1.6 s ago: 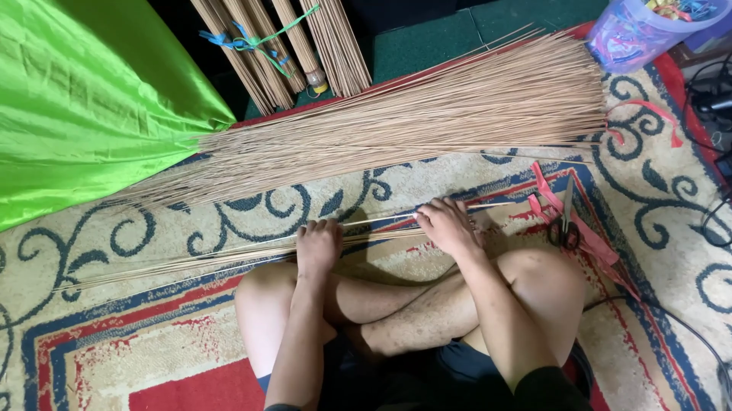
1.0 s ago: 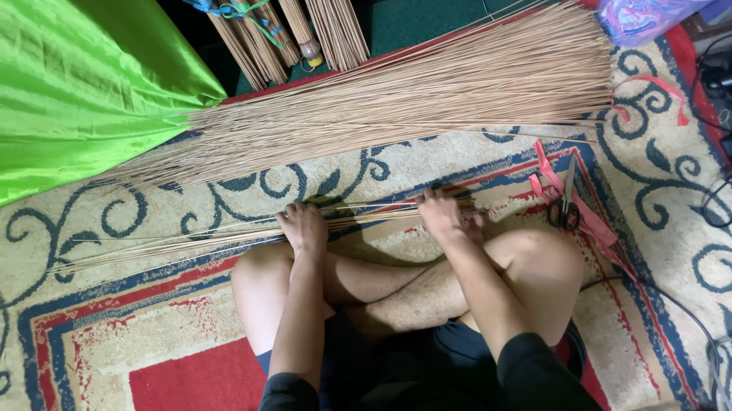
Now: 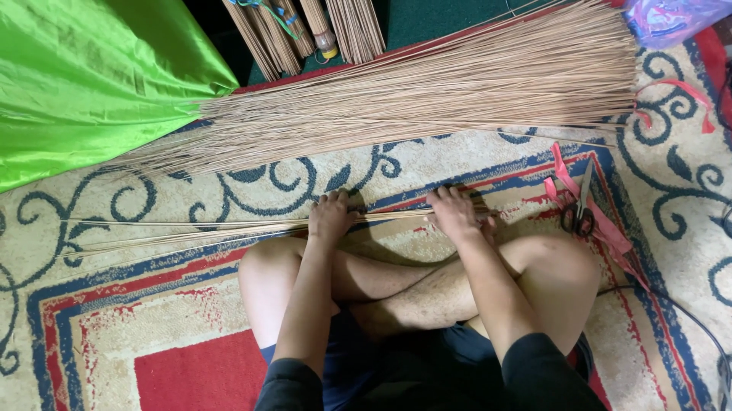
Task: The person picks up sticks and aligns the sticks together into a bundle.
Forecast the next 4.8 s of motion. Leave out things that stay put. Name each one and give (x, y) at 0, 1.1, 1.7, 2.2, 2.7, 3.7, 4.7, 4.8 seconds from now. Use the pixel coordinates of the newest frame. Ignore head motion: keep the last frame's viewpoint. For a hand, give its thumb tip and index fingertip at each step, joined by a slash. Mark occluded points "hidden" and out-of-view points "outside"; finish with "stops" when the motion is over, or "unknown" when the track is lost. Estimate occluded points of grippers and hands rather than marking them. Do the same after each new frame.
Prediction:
single thin stick: hidden (367, 174) (370, 170) (394, 196) (376, 204) (366, 206) (409, 185) (434, 201)
left hand: (357, 216)/(344, 202) (332, 180)/(325, 175) (331, 182)/(324, 183) (348, 201)/(343, 204) (349, 211)/(343, 215) (348, 210)/(341, 213) (322, 208)/(318, 212) (337, 212)/(332, 213)
right hand: (434, 221)/(432, 204) (428, 188)/(429, 163) (427, 175)/(428, 144) (422, 201)/(419, 197) (442, 204)/(446, 201) (438, 204)/(442, 202) (457, 190)/(459, 189) (444, 202)/(441, 201)

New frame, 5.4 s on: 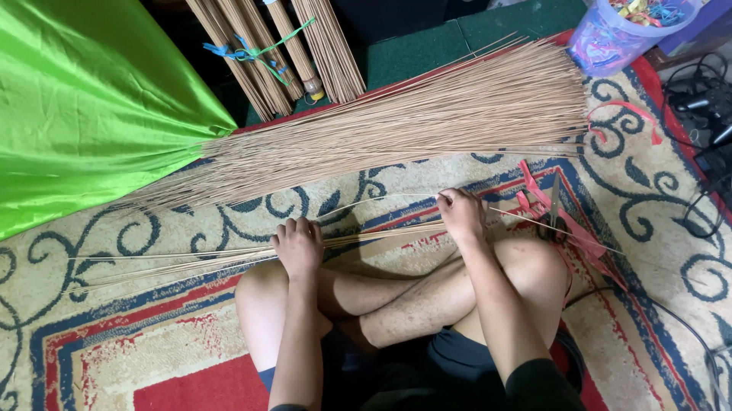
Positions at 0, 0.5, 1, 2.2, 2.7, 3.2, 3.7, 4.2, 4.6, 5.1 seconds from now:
small bundle of thin sticks: (272, 251) (272, 251) (272, 251) (272, 251) (275, 244) (276, 249) (278, 249) (278, 233) (278, 241) (280, 234)
single thin stick: (452, 196) (409, 212) (374, 215) (300, 226) hidden hidden hidden hidden hidden hidden
left hand: (311, 225)/(306, 231) (339, 229)/(333, 234) (331, 227)/(324, 233) (326, 226)/(318, 228) (326, 235)/(322, 236) (324, 236)/(323, 242) (338, 242)/(329, 237) (323, 230)/(319, 234) (330, 231)/(321, 235) (337, 227)/(321, 225)
right hand: (435, 197)/(438, 198) (412, 215)/(414, 211) (413, 210)/(413, 207) (420, 219)/(420, 218) (421, 227)/(417, 225) (421, 237)/(418, 224) (420, 230)/(419, 228) (417, 220)/(422, 209) (490, 170)/(464, 168) (501, 176)/(486, 170)

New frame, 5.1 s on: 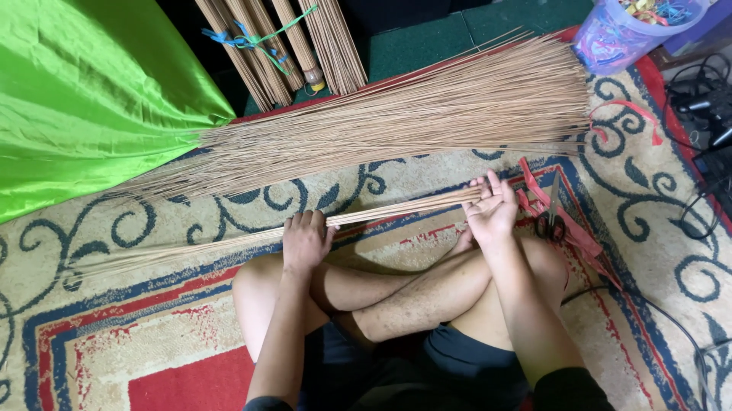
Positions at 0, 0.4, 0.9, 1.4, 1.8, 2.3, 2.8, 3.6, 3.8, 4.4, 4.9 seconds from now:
small bundle of thin sticks: (277, 233) (283, 240) (275, 233) (277, 228) (270, 218) (270, 224) (277, 229) (272, 242) stops
left hand: (335, 226)/(319, 224) (319, 235)/(309, 235) (287, 216)/(287, 230) (314, 222)/(307, 227) (328, 220)/(315, 212) (342, 221)/(333, 220) (347, 224)/(337, 216) (326, 211)/(321, 195) (321, 210)/(318, 202) stops
right hand: (504, 179)/(489, 172) (510, 180)/(502, 177) (496, 180)/(464, 188) (481, 168)/(472, 168) (419, 206)/(428, 201) (431, 218)/(417, 206) (422, 219)/(419, 208) (409, 209)/(408, 188) stops

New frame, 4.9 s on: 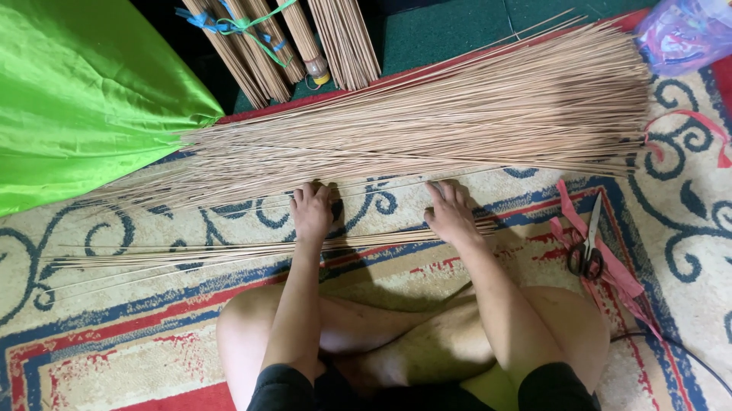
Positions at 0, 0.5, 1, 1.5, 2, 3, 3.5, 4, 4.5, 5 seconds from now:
single thin stick: (332, 195) (329, 196) (344, 202) (330, 227) (324, 240) (306, 249) (314, 237) (334, 232) (330, 234) (308, 235)
left hand: (328, 203)/(325, 199) (308, 203)/(307, 203) (268, 226)/(266, 230) (307, 236)/(302, 241) (347, 244)/(340, 249) (357, 252)/(348, 250) (339, 240)/(329, 243) stops
right hand: (425, 214)/(426, 186) (426, 199)/(427, 186) (459, 202)/(459, 200) (472, 234)/(476, 234) (426, 239)/(425, 238) (416, 257)/(422, 251) (432, 236)/(436, 231) (442, 229)/(449, 232) (436, 226)/(444, 225) (427, 231)/(438, 234)

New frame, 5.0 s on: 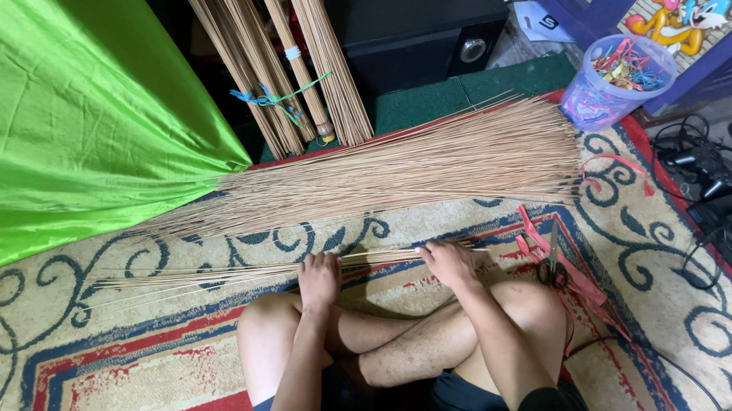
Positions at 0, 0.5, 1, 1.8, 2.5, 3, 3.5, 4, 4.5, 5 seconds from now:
single thin stick: (315, 260) (309, 264) (316, 263) (342, 259) (389, 252) (421, 249) (429, 244) (423, 254) (477, 251) (498, 254)

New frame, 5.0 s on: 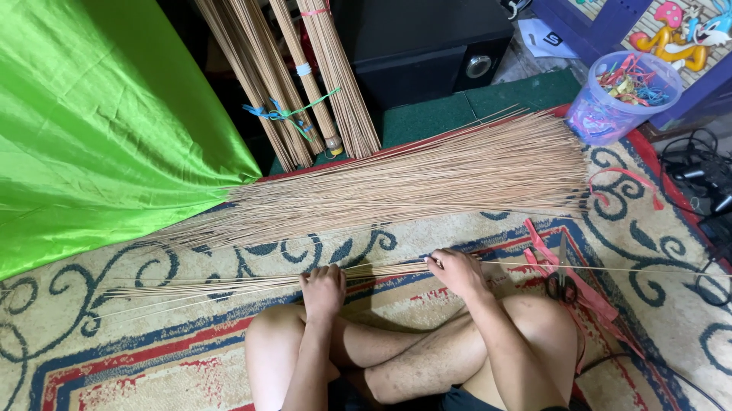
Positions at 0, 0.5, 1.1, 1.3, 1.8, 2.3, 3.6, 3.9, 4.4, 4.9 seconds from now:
single thin stick: (503, 264) (505, 261) (477, 268) (438, 264) (434, 261) (389, 264) (322, 255) hidden hidden hidden
left hand: (342, 272)/(337, 277) (348, 272)/(344, 276) (337, 271)/(331, 275) (335, 270)/(331, 274) (323, 270)/(317, 275) (345, 273)/(336, 277) (342, 257)/(336, 258) (345, 265)/(337, 262) (360, 284)/(354, 268) (362, 282)/(354, 268)
right hand: (426, 265)/(435, 268) (423, 266)/(427, 265) (422, 268)/(425, 267) (421, 268)/(426, 268) (418, 265)/(424, 268) (414, 268)/(420, 270) (438, 249)/(434, 246) (437, 262)/(433, 252) (438, 275)/(433, 261) (438, 265)/(433, 261)

